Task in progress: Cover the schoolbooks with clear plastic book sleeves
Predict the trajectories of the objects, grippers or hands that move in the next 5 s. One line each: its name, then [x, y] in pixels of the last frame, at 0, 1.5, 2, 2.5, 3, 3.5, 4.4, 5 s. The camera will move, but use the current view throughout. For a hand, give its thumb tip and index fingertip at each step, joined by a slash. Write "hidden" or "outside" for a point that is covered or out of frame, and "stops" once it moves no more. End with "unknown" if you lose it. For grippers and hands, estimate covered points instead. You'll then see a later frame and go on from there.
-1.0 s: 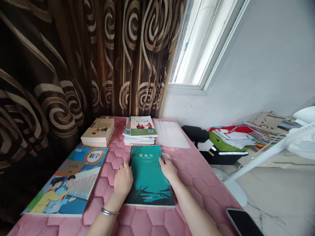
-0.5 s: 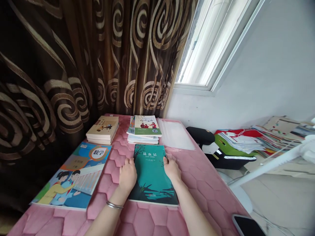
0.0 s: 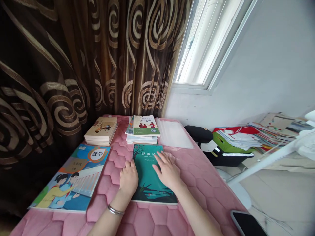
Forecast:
left hand: [132, 167]/[132, 160] [143, 175]/[141, 163] [144, 175]/[140, 162] [143, 175]/[141, 162] [148, 203]/[150, 181] [146, 206]/[149, 187] [128, 204]/[139, 190] [129, 207]/[139, 187]
right hand: [155, 164]/[155, 156] [143, 165]/[144, 156] [149, 152]/[156, 146] [158, 190]/[157, 173] [152, 199]/[150, 177] [150, 204]/[149, 193] [175, 205]/[170, 199] [175, 200]/[175, 194]

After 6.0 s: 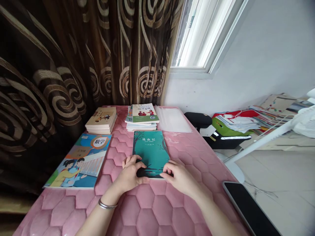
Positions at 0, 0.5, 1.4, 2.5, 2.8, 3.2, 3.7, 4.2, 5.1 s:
teal book in a clear plastic sleeve: [150, 152] [150, 152] [150, 153] [150, 162] [150, 152] [150, 144] stops
left hand: [151, 181]/[147, 168] [134, 177]/[136, 167] [138, 184]/[141, 164] [120, 161]/[121, 155] [124, 152]/[122, 145] [129, 145]/[126, 140] [128, 152]/[125, 150] [128, 155]/[128, 153] [127, 158]/[128, 157]
right hand: [161, 174]/[165, 176] [166, 180]/[168, 178] [164, 152]/[163, 152] [173, 147]/[176, 153] [173, 149]/[177, 157] [172, 146]/[176, 155] [177, 148]/[181, 158] [175, 153]/[173, 150] [175, 154]/[171, 151]

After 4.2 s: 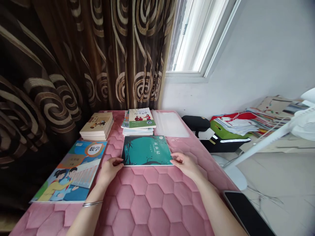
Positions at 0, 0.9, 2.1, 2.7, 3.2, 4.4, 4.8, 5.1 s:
left hand: [123, 164]/[123, 161] [122, 166]/[124, 165] [131, 165]/[132, 166] [121, 166]/[123, 164] [111, 164]/[121, 162] [121, 165]/[125, 165] [129, 167]/[129, 163] [130, 166]/[131, 161]
right hand: [172, 160]/[170, 157] [172, 161]/[169, 157] [159, 164]/[160, 163] [173, 165]/[170, 161] [180, 166]/[170, 161] [172, 164]/[164, 161] [162, 153]/[159, 152] [149, 140]/[150, 137]

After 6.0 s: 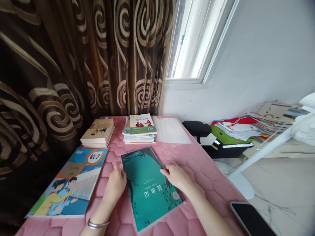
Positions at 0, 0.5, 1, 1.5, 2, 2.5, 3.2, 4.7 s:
teal book in a clear plastic sleeve: [148, 184] [147, 168] stops
left hand: [121, 171]/[121, 162] [131, 168]/[127, 154] [133, 173]/[134, 159] [132, 188]/[133, 171] [130, 193]/[135, 171] [149, 205]/[148, 185] [126, 201]/[132, 189] [133, 201]/[135, 183]
right hand: [162, 169]/[166, 174] [162, 163]/[166, 170] [162, 163]/[166, 169] [163, 167]/[167, 172] [165, 173]/[165, 169] [151, 202]/[151, 197] [171, 197]/[169, 195] [163, 197]/[161, 194]

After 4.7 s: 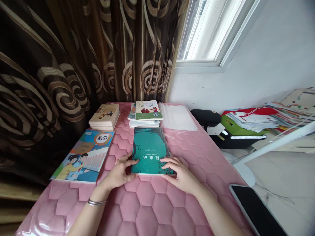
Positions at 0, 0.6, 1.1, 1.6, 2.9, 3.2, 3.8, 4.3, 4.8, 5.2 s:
teal book in a clear plastic sleeve: [150, 149] [150, 148] [150, 149] [148, 153] [150, 140] stops
left hand: [137, 175]/[139, 161] [131, 176]/[137, 164] [137, 176]/[137, 161] [127, 173]/[133, 160] [127, 142]/[128, 136] [129, 146]/[131, 139] [150, 153]/[153, 152] [130, 152]/[133, 154] [126, 152]/[131, 152] [127, 151]/[133, 153]
right hand: [164, 174]/[163, 171] [171, 175]/[167, 171] [157, 140]/[155, 136] [153, 131]/[154, 130] [173, 141]/[172, 144] [173, 141]/[172, 145] [153, 154]/[152, 154] [170, 154]/[168, 154] [176, 155]/[172, 154] [169, 154]/[166, 155]

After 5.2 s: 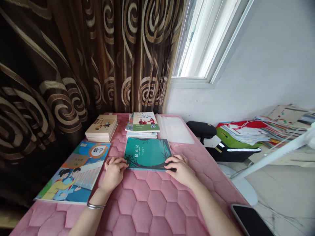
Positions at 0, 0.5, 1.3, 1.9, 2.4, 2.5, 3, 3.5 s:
teal book in a clear plastic sleeve: [148, 153] [148, 153] [148, 153] [149, 154] [148, 154] [148, 153] [148, 154] [145, 177]
left hand: [124, 166]/[130, 167] [145, 168]/[148, 170] [123, 166]/[127, 167] [117, 167]/[126, 163] [120, 165]/[127, 165] [121, 165]/[127, 165] [126, 167]/[126, 164] [125, 163]/[125, 157]
right hand: [168, 169]/[164, 170] [148, 169]/[147, 171] [172, 170]/[169, 167] [179, 161]/[173, 161] [168, 157]/[171, 155] [166, 153]/[168, 148] [150, 142]/[153, 139] [156, 172]/[166, 182]

